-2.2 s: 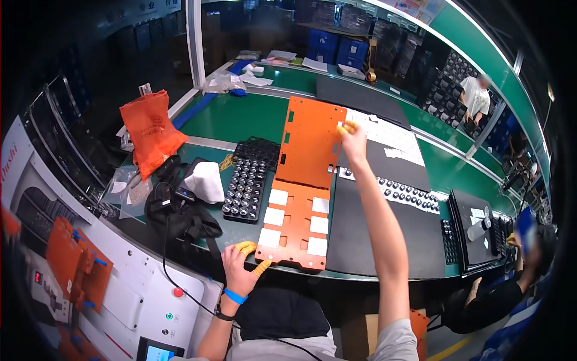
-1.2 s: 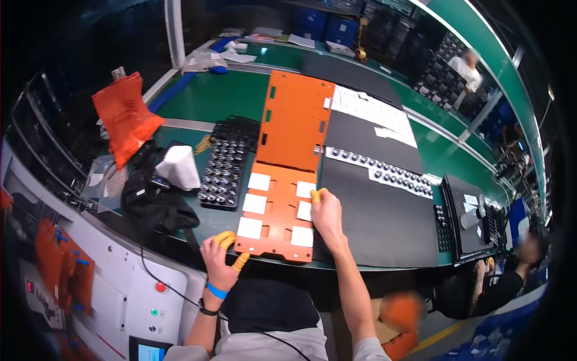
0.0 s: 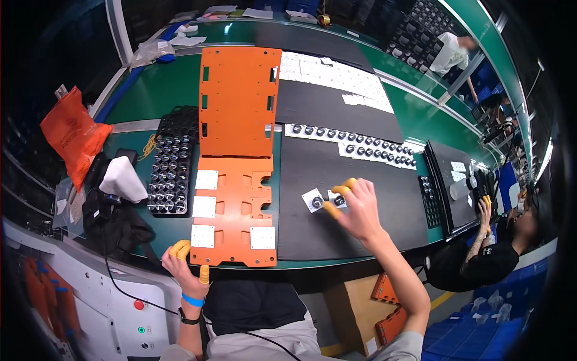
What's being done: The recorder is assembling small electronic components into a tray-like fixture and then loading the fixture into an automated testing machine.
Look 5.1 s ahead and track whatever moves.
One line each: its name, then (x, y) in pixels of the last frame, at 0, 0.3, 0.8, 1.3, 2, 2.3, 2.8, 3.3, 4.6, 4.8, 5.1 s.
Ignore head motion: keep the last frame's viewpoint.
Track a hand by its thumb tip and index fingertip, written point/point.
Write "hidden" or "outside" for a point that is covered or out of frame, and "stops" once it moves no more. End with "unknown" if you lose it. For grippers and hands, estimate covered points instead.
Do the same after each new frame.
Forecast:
white square board with black knob: (313, 200) (324, 176) (337, 150) (345, 148) stops
white square board with black knob: (337, 199) (337, 199) (337, 199) (337, 198) (328, 147) stops
white square board with black knob: (262, 237) (262, 237) (262, 237) (262, 237) (262, 237) (262, 237) (264, 238) (321, 200) (320, 145) stops
left hand: (211, 263)/(188, 246) (211, 264)/(188, 247) (206, 270)/(184, 252) (204, 272)/(182, 252) (208, 273)/(185, 259) (209, 273)/(187, 258) (199, 242)/(188, 239) (196, 236)/(191, 238) (199, 239)/(191, 242) (201, 236)/(191, 240) (197, 230)/(194, 235)
right hand: (330, 203)/(339, 195) (333, 181)/(338, 171) (343, 154)/(343, 144) (340, 199)/(353, 196) (335, 153)/(339, 145) (338, 152)/(341, 139) (275, 232)/(290, 237) (340, 211)/(344, 210) (288, 181)/(298, 174) (246, 223)/(253, 217) (247, 222)/(253, 216)

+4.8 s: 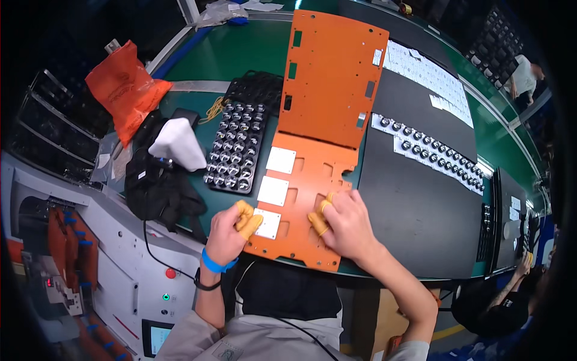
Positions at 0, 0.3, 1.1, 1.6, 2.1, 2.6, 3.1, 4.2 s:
white square board with black knob: (266, 224) (265, 220) (304, 238) (398, 146) (390, 143) (390, 142) stops
white square board with black knob: (273, 190) (273, 190) (273, 190) (273, 190) (273, 190) (273, 191) (292, 191) (384, 140)
left hand: (259, 219)/(247, 221) (256, 212)/(251, 216) (296, 233)/(314, 232) (264, 207)/(260, 194) (261, 199)/(250, 183) (266, 192)/(254, 187) (273, 181)/(272, 183) (280, 200)/(306, 194)
right hand: (314, 216)/(324, 211) (315, 215)/(323, 210) (306, 252)/(317, 233) (400, 155)/(404, 143) (395, 150)/(400, 137) (395, 150)/(403, 136) (364, 178)/(374, 162) (386, 142)/(394, 132)

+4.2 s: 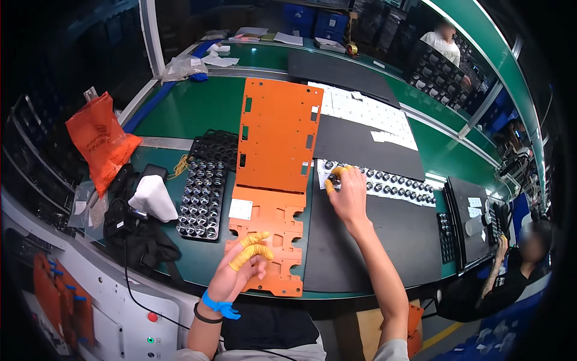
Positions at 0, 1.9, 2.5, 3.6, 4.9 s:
white square board with black knob: (241, 209) (294, 201) (415, 231) (411, 232) (429, 214)
left hand: (242, 243)/(264, 236) (251, 254)/(266, 256) (230, 243)/(247, 250) (223, 241)/(242, 245) (224, 240)/(241, 243)
right hand: (330, 182)/(336, 172) (288, 206)/(300, 203) (428, 222)/(430, 222) (414, 207)/(414, 205) (432, 215)/(436, 214)

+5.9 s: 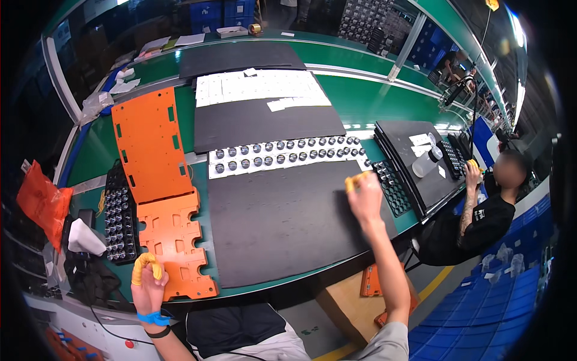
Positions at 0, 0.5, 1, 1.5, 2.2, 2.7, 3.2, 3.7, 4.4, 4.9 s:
small white circuit board: hidden hidden hidden hidden (263, 111) (261, 113) (233, 231) (249, 243) (247, 236) (246, 233)
small white circuit board: hidden hidden hidden hidden hidden hidden (282, 96) (292, 104) (229, 129) (211, 134)
small white circuit board: hidden hidden hidden hidden hidden hidden (293, 95) (303, 104) (243, 123) (227, 124)
small white circuit board: hidden hidden hidden hidden hidden hidden (305, 94) (313, 102) (252, 116) (234, 119)
small white circuit board: hidden hidden hidden hidden hidden hidden (315, 93) (322, 101) (262, 110) (247, 113)
left hand: (136, 260)/(149, 256) (140, 260)/(156, 259) (178, 265)/(183, 263) (198, 279)/(196, 274) (192, 284)/(195, 279) (219, 204)/(243, 214) (233, 193)/(256, 206) (256, 209)/(274, 224) (252, 199)/(272, 215) (247, 194)/(268, 209)
right hand: (349, 181)/(355, 183) (334, 197)/(343, 203) (344, 189)/(351, 197) (306, 167)/(307, 167) (271, 110)/(269, 108) (269, 107)/(269, 108) (271, 114)/(269, 113) (295, 104)/(326, 101) (234, 128)/(268, 109) (214, 132)/(214, 125)

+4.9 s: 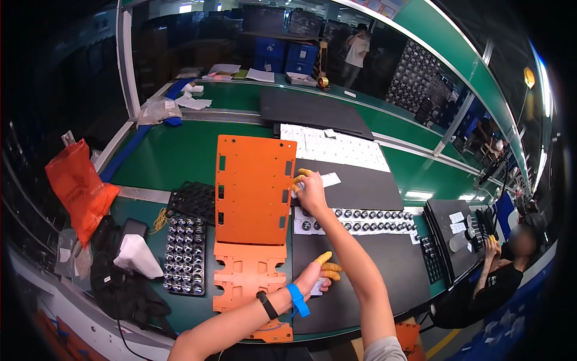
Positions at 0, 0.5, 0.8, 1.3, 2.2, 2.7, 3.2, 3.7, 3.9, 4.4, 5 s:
small white circuit board: (317, 287) (317, 278) (319, 287) (315, 288) (319, 278) (315, 284) (313, 280) (325, 273) (320, 273) (326, 278) (322, 279)
small white circuit board: (297, 190) (320, 233) hidden hidden hidden hidden hidden hidden hidden hidden hidden
small white circuit board: (315, 185) (307, 185) (307, 185) (307, 189) (318, 267) hidden hidden hidden hidden hidden hidden
small white circuit board: (325, 180) (325, 180) (325, 180) (325, 180) (325, 180) (322, 188) (324, 194) (330, 189) (319, 265) hidden hidden
left hand: (327, 253)/(341, 269) (302, 241)/(334, 257) (322, 255)/(331, 263) (323, 252)/(328, 264) (320, 250)/(331, 258) (324, 251)/(327, 263) (318, 250)/(326, 262) (324, 244)/(339, 259) (312, 243)/(333, 253) (321, 243)/(337, 258) (322, 244)/(334, 261)
right hand: (296, 186)/(296, 180) (316, 222)/(315, 220) (327, 199)/(325, 196) (313, 185)/(312, 180) (327, 195)/(326, 193) (329, 181)/(328, 179) (329, 189)/(329, 183) (335, 183)/(336, 181) (326, 216)/(325, 212) (351, 188)/(351, 184) (337, 178)/(336, 173)

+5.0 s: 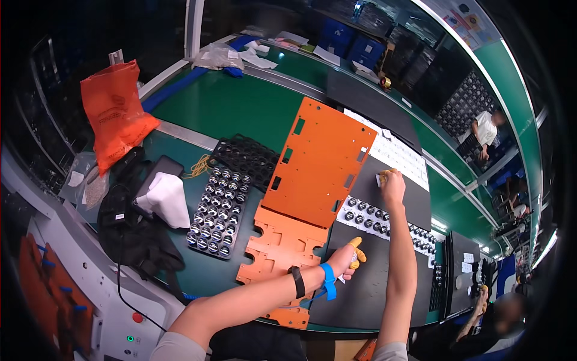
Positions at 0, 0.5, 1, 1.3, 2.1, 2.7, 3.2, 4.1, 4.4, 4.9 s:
small white circuit board: (345, 273) (348, 273) (320, 293) (254, 308) (213, 317) (221, 318) (254, 320) (277, 343) (266, 322) (252, 307)
small white circuit board: (380, 180) (394, 193) (358, 280) (267, 291) (214, 296) (245, 324) (282, 327) (300, 332) (349, 277) (323, 252)
round black knob: hidden hidden hidden hidden (252, 192) (260, 305) (288, 315) (307, 319) hidden hidden
left hand: (357, 239)/(363, 259) (367, 241)/(369, 259) (343, 247)/(344, 271) (257, 266)/(276, 274) (207, 283)/(225, 279) (234, 316)/(249, 294) (274, 321)/(274, 300) (270, 306)/(302, 312) (266, 289)/(298, 295) (240, 269)/(275, 278)
right hand: (384, 178)/(385, 173) (400, 184)/(402, 183) (364, 248)/(364, 243) (279, 266)/(276, 260) (247, 193)/(259, 193) (266, 313)/(260, 297) (294, 322)/(292, 305) (300, 328)/(312, 314) (349, 267)/(351, 266) (327, 244)/(328, 254)

